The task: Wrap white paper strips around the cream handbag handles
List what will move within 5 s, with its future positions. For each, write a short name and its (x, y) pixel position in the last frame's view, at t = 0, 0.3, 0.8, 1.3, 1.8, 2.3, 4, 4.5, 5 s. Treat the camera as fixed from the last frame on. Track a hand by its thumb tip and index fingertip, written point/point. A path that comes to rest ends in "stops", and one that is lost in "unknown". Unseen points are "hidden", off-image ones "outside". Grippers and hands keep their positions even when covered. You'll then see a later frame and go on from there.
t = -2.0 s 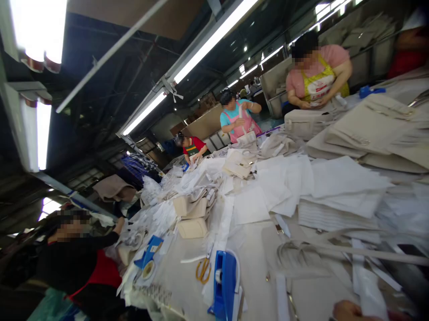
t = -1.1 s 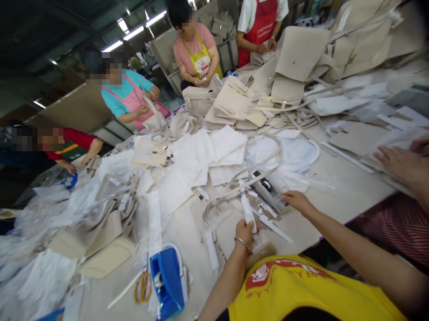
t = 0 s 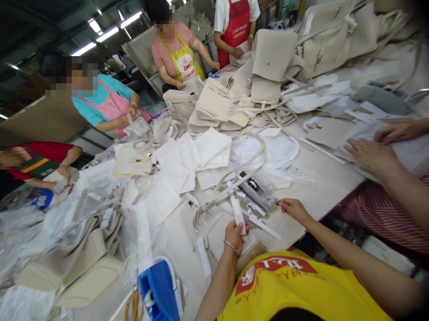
cream handbag: (221, 234) (221, 234) (221, 234) (221, 234) (221, 234) (221, 234) (221, 234) (221, 234) (221, 246)
white paper strip: (238, 214) (240, 214) (242, 213) (240, 214) (241, 215) (238, 215) hidden hidden (230, 229)
right hand: (282, 205)/(282, 209) (274, 220)/(273, 224) (245, 226)/(251, 231) (246, 225)/(250, 231) (248, 224)/(243, 222) (250, 216)/(248, 219) unknown

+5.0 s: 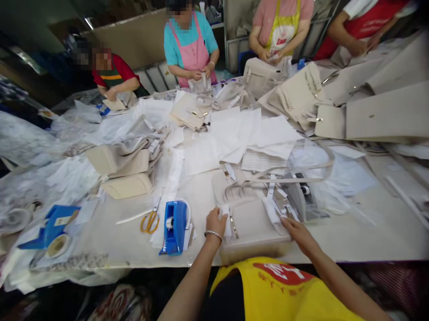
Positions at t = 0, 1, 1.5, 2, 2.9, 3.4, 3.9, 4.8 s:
long cream strap: (288, 180) (288, 180) (288, 180) (288, 180) (288, 180) (288, 180) (288, 180) (296, 174)
left hand: (229, 217)/(224, 212) (231, 234)/(221, 216) (229, 224)/(222, 220) (236, 212)/(233, 203) unknown

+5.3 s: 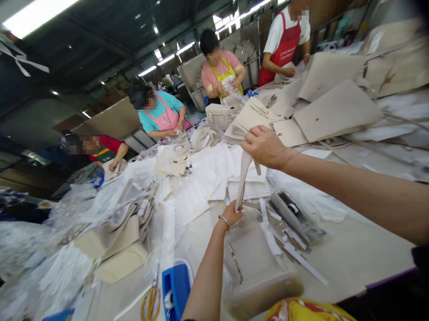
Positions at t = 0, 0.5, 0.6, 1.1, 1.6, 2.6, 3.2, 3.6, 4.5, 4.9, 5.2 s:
cream handbag: (255, 259) (246, 258) (244, 260) (253, 243) (252, 253) stops
long cream strap: (244, 174) (328, 267) (339, 290) (283, 274) (312, 255) (351, 275) (350, 265) (336, 268) (326, 263) (306, 243) (301, 252)
translucent wrapping sleeve: hidden hidden hidden hidden hidden (391, 278) (357, 281) hidden hidden hidden (317, 286)
left hand: (242, 215)/(243, 206) (301, 278)/(305, 256) (324, 307)/(332, 281) (277, 292)/(274, 262) (324, 273)/(313, 272) (363, 298)/(344, 259) (362, 281)/(352, 285) (341, 280)/(336, 284) (324, 294)/(316, 295) (314, 280)/(310, 281) (311, 286)/(308, 269)
right hand: (247, 148)/(248, 148) (398, 303)/(346, 259) outside/(342, 283) (321, 284)/(310, 280) (351, 265)/(340, 244) (369, 274)/(360, 264) (369, 271)/(354, 271) (370, 234)/(374, 226) unknown

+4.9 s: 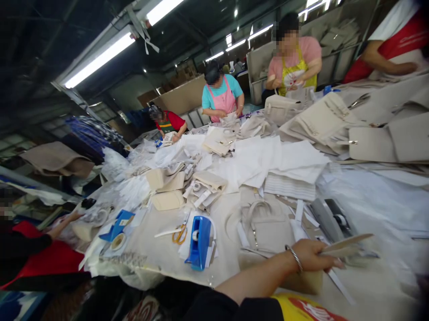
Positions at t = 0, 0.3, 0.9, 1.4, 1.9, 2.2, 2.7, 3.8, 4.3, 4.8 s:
long cream strap: (345, 243) (334, 242) (301, 216) (283, 207) (286, 218) (300, 225) (348, 242) (355, 239) (388, 281) (379, 274)
translucent wrapping sleeve: hidden (342, 275) (331, 262) (372, 284) (375, 275) outside (358, 281) (375, 296) outside outside
left hand: (342, 268)/(336, 269) (340, 262)/(340, 254) (306, 236)/(301, 234) (287, 220)/(283, 220) (291, 230)/(287, 230) (305, 239)/(305, 236) (366, 278)/(348, 271) (351, 257)/(343, 259) (376, 269)/(354, 279) (373, 267)/(353, 277)

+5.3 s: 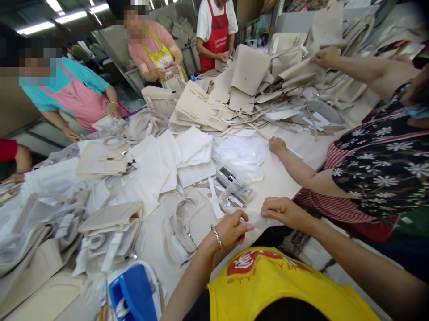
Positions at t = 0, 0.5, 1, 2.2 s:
long cream strap: (245, 221) (250, 218) (236, 215) (234, 219)
translucent wrapping sleeve: (258, 220) (258, 218) (251, 214) (251, 224)
left hand: (252, 227)/(250, 224) (245, 226)/(248, 218) (241, 218)/(241, 219) (234, 222)/(238, 224)
right hand: (264, 214)/(266, 219) (261, 208)/(263, 213) (258, 209)/(260, 213) (253, 159)/(250, 153)

